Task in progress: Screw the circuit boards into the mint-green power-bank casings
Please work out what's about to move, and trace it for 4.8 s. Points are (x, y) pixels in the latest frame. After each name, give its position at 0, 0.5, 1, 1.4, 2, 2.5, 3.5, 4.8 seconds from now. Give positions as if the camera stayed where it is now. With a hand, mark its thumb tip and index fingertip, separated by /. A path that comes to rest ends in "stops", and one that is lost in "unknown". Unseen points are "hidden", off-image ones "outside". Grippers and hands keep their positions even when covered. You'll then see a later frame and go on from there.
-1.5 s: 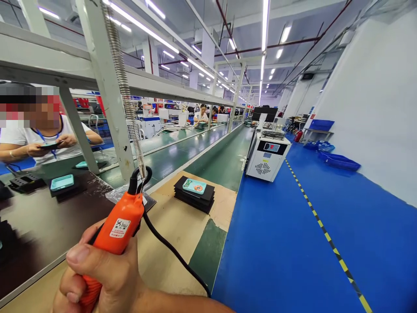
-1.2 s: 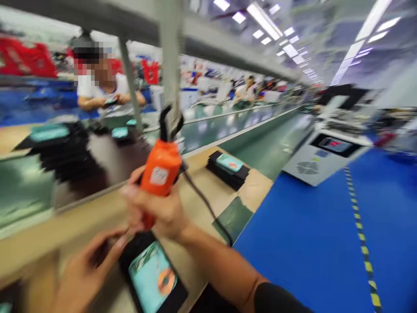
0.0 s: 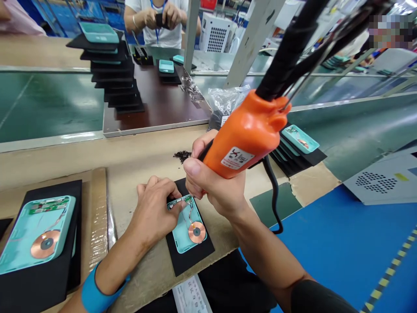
orange electric screwdriver: (236, 148) (227, 149) (211, 153) (283, 125) (268, 125) (311, 141) (315, 148) (190, 140)
mint-green casing on black pad: (188, 223) (188, 225) (189, 227) (193, 218) (191, 210) (191, 210) (191, 210) (190, 215)
left hand: (179, 202)/(178, 202) (178, 201)/(178, 203) (178, 200)/(178, 201) (179, 195)/(180, 195) (183, 158)/(187, 159) (193, 164)/(185, 174) (186, 180)/(179, 191) (178, 199)/(181, 184)
right hand: (174, 163)/(196, 158) (169, 165)/(195, 160) (164, 172)/(188, 166) (256, 111)/(253, 120) (248, 112)/(244, 123) (316, 114)/(283, 127) (310, 129)/(287, 135) (122, 164)/(158, 158)

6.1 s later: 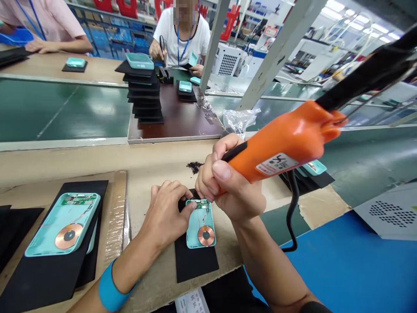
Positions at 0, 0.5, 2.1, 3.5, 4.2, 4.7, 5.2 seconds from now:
orange electric screwdriver: (267, 155) (266, 154) (211, 159) (273, 179) stops
mint-green casing on black pad: (200, 223) (200, 223) (200, 226) (196, 223) (403, 169) (311, 154) (310, 153)
left hand: (190, 202)/(192, 202) (188, 198)/(191, 203) (190, 206)/(197, 194) (193, 202)/(190, 192) (199, 200)/(191, 199) (196, 200)/(191, 201) (196, 200)/(192, 202)
right hand: (209, 161)/(222, 157) (207, 161)/(218, 158) (163, 182)/(186, 173) (211, 223)/(218, 201) outside/(403, 144) (315, 145)/(313, 144) (298, 160)/(314, 150)

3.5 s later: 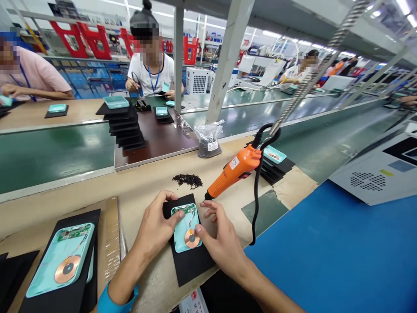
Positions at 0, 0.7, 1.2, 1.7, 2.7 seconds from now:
mint-green casing on black pad: (186, 227) (316, 148) (273, 148) stops
left hand: (181, 209)/(178, 202) (187, 206)/(181, 209) (185, 207)/(182, 210) stops
right hand: (200, 225)/(203, 204) (319, 145)/(312, 131) (273, 140)/(273, 140) (264, 155)/(274, 144) (267, 151)/(276, 143)

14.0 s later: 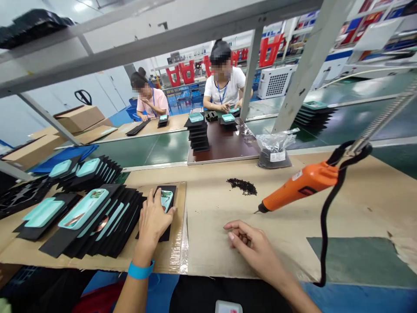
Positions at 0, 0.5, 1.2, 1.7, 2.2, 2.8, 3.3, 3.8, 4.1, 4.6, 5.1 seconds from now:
orange electric screwdriver: (300, 186) (300, 186) (300, 186) (300, 186) (300, 186) (300, 186) (300, 186) (300, 186) (297, 188) (291, 155) (285, 160)
mint-green casing on black pad: (164, 203) (162, 206) (221, 223) (222, 224) (235, 225) stops
left hand: (171, 204)/(159, 189) (172, 205)/(160, 188) (224, 241)/(208, 207) (216, 236)/(210, 202) (228, 240)/(225, 206) (246, 190)/(250, 183) (246, 186)/(250, 191) (241, 180)/(235, 191) (235, 192)/(225, 204) (227, 186)/(223, 201) (225, 185)/(220, 199)
right hand: (229, 231)/(223, 230) (233, 232)/(226, 233) (243, 225)/(238, 217) (239, 254)/(231, 239) (259, 272)/(250, 259) (277, 253)/(269, 242) unknown

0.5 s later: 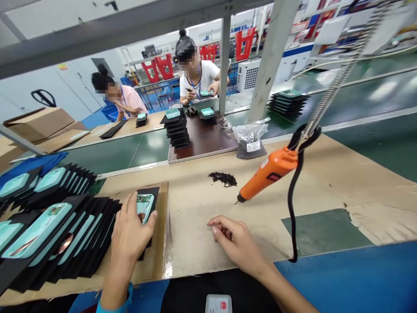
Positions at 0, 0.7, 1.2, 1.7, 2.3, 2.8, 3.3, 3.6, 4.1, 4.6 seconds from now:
orange electric screwdriver: (268, 173) (268, 173) (268, 173) (268, 173) (268, 173) (268, 173) (268, 173) (266, 175) (250, 143) (246, 149)
mint-green casing on black pad: (142, 210) (204, 218) (205, 219) (218, 218) stops
left hand: (152, 208)/(138, 192) (207, 236)/(189, 204) (200, 233)/(192, 199) (211, 234)/(207, 201) (227, 182)/(230, 175) (227, 178)/(230, 182) (219, 173)/(215, 184) (213, 186)/(206, 199) (204, 181)/(203, 196) (202, 180)/(200, 195)
right hand: (215, 226)/(208, 228) (224, 217)/(219, 210) (220, 247)/(212, 233) (240, 261)/(231, 250) (255, 239)/(247, 230) unknown

